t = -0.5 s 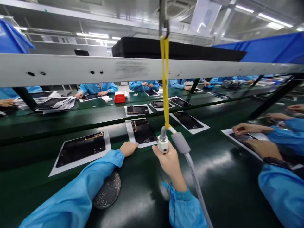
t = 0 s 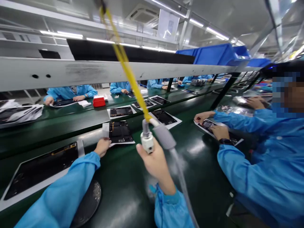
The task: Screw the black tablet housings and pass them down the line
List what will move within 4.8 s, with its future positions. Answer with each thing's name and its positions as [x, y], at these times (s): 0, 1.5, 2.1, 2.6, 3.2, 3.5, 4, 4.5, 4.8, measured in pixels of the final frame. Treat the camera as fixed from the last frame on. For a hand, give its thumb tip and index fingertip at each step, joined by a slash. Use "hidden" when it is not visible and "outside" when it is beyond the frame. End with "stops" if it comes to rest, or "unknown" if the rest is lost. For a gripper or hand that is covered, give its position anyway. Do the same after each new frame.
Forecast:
white electric screwdriver: [148, 141] [85, 183] [85, 183] [90, 184] [89, 186] [86, 187] [79, 190] [88, 219] [92, 217]
black tablet housing on white sheet: [120, 132] outside outside outside outside outside outside outside outside
left hand: [114, 136]/[113, 137] outside outside outside outside outside outside outside outside
right hand: [138, 145]/[140, 139] [81, 186]/[80, 179] [78, 191]/[79, 184] [78, 195]/[81, 188] [78, 196]/[80, 190] [76, 196]/[76, 190] [75, 198]/[70, 191] outside/[76, 219] outside/[81, 218]

